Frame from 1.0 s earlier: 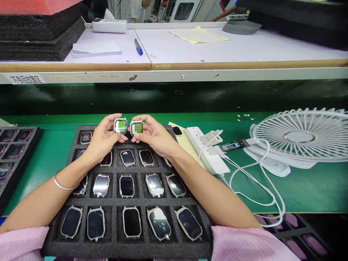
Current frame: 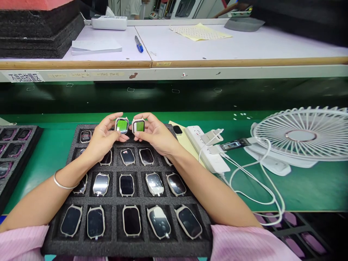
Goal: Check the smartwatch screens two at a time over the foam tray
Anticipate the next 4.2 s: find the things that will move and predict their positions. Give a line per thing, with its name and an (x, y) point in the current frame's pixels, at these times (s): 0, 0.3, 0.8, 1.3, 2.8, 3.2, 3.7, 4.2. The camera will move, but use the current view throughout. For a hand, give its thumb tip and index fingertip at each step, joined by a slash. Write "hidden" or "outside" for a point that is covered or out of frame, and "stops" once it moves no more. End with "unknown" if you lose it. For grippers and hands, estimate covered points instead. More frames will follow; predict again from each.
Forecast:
silver smartwatch body: (122, 125) (123, 125) (124, 126) (122, 128) (122, 137) (122, 137) hidden hidden
silver smartwatch body: (139, 126) (139, 126) (140, 128) (140, 129) (141, 136) (141, 136) hidden hidden
silver smartwatch body: (82, 152) (82, 152) (82, 152) (82, 152) (82, 159) (76, 159) (102, 130) (101, 128)
silver smartwatch body: hidden hidden hidden hidden (159, 134) (154, 121) (117, 129) (116, 131)
left hand: (123, 133)/(122, 115) (124, 137)/(123, 114) (123, 137)/(124, 117) (121, 128)/(122, 119) (85, 154)/(76, 157) (86, 157)/(84, 151) (114, 132)/(111, 123) (112, 131)/(109, 120)
right hand: (133, 134)/(135, 120) (134, 136)/(136, 119) (135, 125)/(136, 122) (138, 120)/(138, 123) (159, 133)/(162, 134) (148, 125)/(149, 124) (117, 129)/(113, 121) (119, 135)/(111, 122)

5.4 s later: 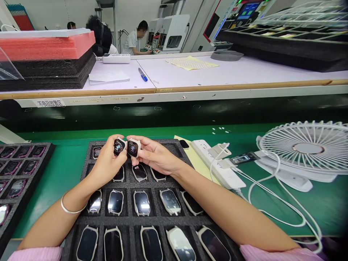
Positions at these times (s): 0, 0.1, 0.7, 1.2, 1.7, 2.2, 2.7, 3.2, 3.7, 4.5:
silver smartwatch body: (133, 148) (133, 148) (133, 149) (132, 150) (132, 149) (133, 149) (135, 141) (138, 144) stops
left hand: (126, 149)/(123, 139) (126, 150)/(123, 138) (126, 151)/(124, 140) (126, 151)/(124, 140) (126, 150)/(124, 140) (126, 151)/(124, 140) (122, 139)/(122, 140) (124, 139)/(122, 132) (127, 149)/(123, 138) (128, 148)/(124, 140)
right hand: (138, 152)/(127, 139) (137, 152)/(127, 139) (137, 153)/(127, 140) (138, 154)/(128, 141) (137, 154)/(127, 141) (137, 153)/(128, 140) (138, 143)/(132, 134) (138, 146)/(133, 136) (137, 150)/(133, 138) (136, 153)/(133, 140)

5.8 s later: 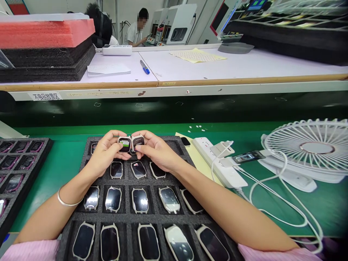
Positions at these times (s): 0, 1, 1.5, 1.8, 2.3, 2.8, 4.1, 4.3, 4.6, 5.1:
silver smartwatch body: (125, 144) (123, 141) (123, 140) (123, 139) (124, 137) (128, 142) (136, 141) (135, 140) (133, 140) (134, 143)
silver smartwatch body: (138, 144) (137, 141) (143, 142) (149, 143) (163, 146) (159, 145) (163, 141) (163, 141) (162, 141) (162, 144)
left hand: (125, 144)/(124, 137) (131, 148)/(125, 132) unknown

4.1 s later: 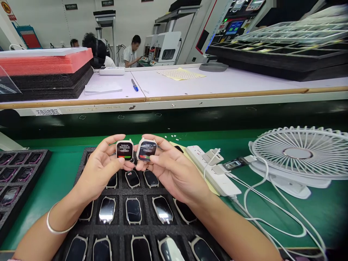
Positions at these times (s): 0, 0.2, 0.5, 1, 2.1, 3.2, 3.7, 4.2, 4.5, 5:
silver smartwatch body: (125, 150) (124, 150) (122, 150) (122, 152) (128, 158) (123, 151) (123, 150) (104, 43) hidden hidden
silver smartwatch body: (147, 150) (147, 150) (147, 150) (146, 153) (150, 155) (147, 152) (145, 150) (147, 45) hidden hidden
left hand: (129, 155)/(125, 137) (128, 155)/(124, 136) (129, 158)/(123, 137) (129, 161)/(124, 139) (129, 161)/(132, 146) (126, 159)/(123, 135) (127, 158)/(124, 133) (106, 71)/(99, 2) unknown
right hand: (148, 155)/(143, 138) (146, 157)/(143, 139) (147, 159)/(143, 138) (145, 161)/(142, 140) (145, 160)/(145, 146) (145, 160)/(142, 139) (143, 160)/(140, 138) (159, 13)/(144, 7) unknown

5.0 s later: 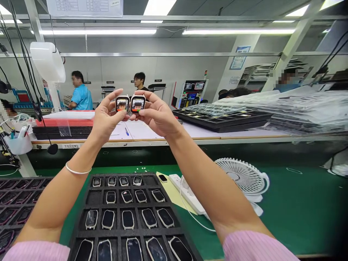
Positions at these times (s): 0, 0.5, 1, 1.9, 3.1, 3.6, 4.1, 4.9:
silver smartwatch body: (122, 104) (120, 158) (122, 168) (124, 170) hidden (126, 168) (124, 170) (124, 172)
silver smartwatch body: (138, 104) (130, 158) (130, 166) (131, 167) hidden (136, 164) (134, 166) (136, 169)
left hand: (132, 111)/(122, 90) (125, 164)/(121, 150) (126, 170)/(122, 163) (126, 171)/(124, 164) unknown
right hand: (137, 112)/(136, 94) (131, 167)/(128, 153) (130, 169)/(127, 164) (132, 174)/(129, 166) unknown

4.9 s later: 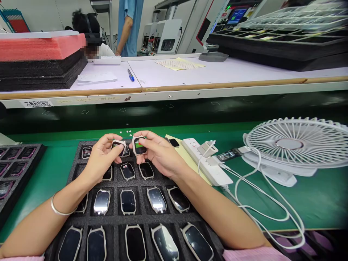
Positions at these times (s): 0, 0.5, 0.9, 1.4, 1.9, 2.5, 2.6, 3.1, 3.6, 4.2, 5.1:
silver smartwatch body: (119, 148) (111, 143) (80, 174) stops
silver smartwatch body: (140, 146) (145, 135) (160, 148) (163, 149) stops
silver smartwatch body: (108, 173) (108, 173) (108, 173) (103, 175) (105, 171) (100, 157) (102, 155) (112, 149) (109, 158) (109, 159) (107, 161)
silver smartwatch body with sticker: (128, 171) (128, 171) (128, 171) (128, 171) (117, 166) (120, 157) (118, 160) (130, 154) (127, 157) (128, 161) (130, 162)
left hand: (125, 145)/(121, 140) (118, 152)/(110, 136) (81, 179)/(84, 166) (101, 170)/(97, 170) (107, 169)/(107, 169) (106, 153)/(100, 145) (116, 153)/(106, 142) (120, 153)/(113, 139) (118, 160)/(114, 147) (118, 160)/(115, 148) (116, 164)/(113, 149)
right hand: (136, 140)/(134, 137) (143, 145)/(144, 124) (161, 154)/(155, 142) (135, 165)/(134, 160) (115, 171)/(120, 162) (114, 158)/(112, 156) (115, 158)/(110, 157) (127, 162)/(121, 147) (131, 160)/(123, 146) (134, 163)/(121, 149) (138, 164)/(123, 149)

